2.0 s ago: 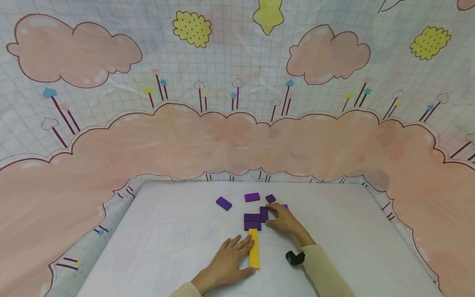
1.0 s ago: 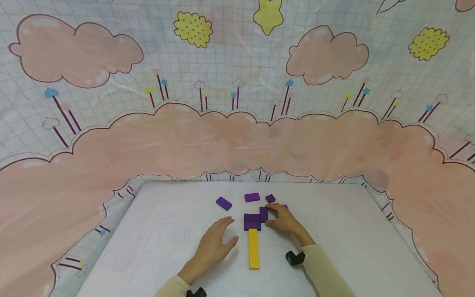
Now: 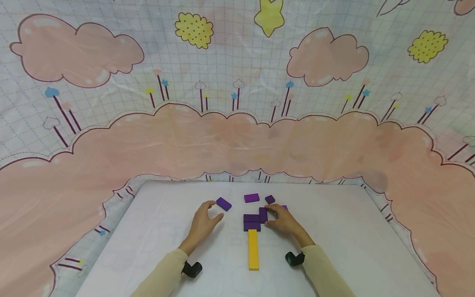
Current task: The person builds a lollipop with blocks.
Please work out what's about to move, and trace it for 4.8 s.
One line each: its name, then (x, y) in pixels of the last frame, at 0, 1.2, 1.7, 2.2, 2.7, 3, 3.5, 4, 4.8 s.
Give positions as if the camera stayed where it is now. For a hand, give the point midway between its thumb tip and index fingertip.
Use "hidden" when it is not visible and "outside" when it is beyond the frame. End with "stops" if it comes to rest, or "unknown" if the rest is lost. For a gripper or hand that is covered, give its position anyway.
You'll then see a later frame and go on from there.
purple rectangular block: (223, 204) (223, 203) (223, 204) (227, 207) (231, 209) (233, 210) (236, 212) stops
left hand: (214, 208) (219, 204) (218, 205) (221, 208) (225, 210) (227, 211) (230, 211) (233, 213) (233, 214)

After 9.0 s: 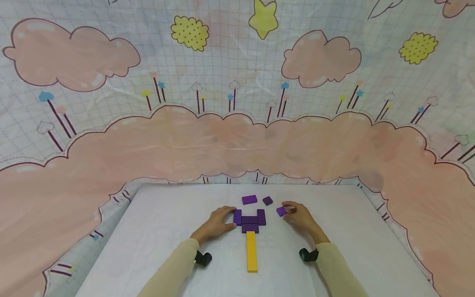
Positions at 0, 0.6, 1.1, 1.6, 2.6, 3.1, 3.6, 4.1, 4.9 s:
small light purple square block: (281, 211) (280, 212) (279, 212) (274, 211) (259, 209) (253, 210) (249, 209) (247, 209) (245, 211)
right hand: (278, 210) (277, 211) (275, 213) (271, 211) (256, 209) (249, 209) (245, 209) (243, 210) (240, 211)

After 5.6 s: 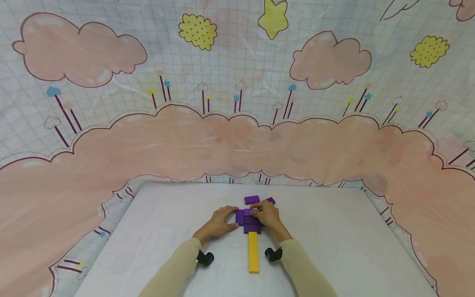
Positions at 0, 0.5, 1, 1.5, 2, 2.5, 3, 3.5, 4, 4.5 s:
right hand: (246, 210) (245, 211) (246, 207) (252, 200) (259, 200) (267, 199) (271, 201) (269, 202) stops

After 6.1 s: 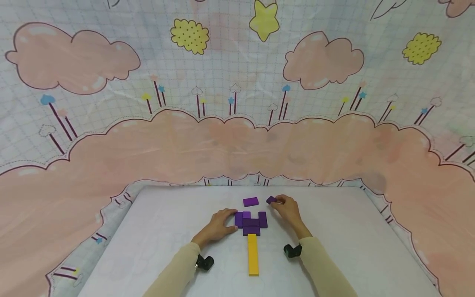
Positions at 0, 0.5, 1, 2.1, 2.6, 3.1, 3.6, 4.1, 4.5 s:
small dark purple square block: (272, 200) (271, 202) (269, 205) (261, 208) (259, 209) (257, 211) stops
right hand: (268, 202) (268, 203) (266, 206) (258, 209) (256, 209) stops

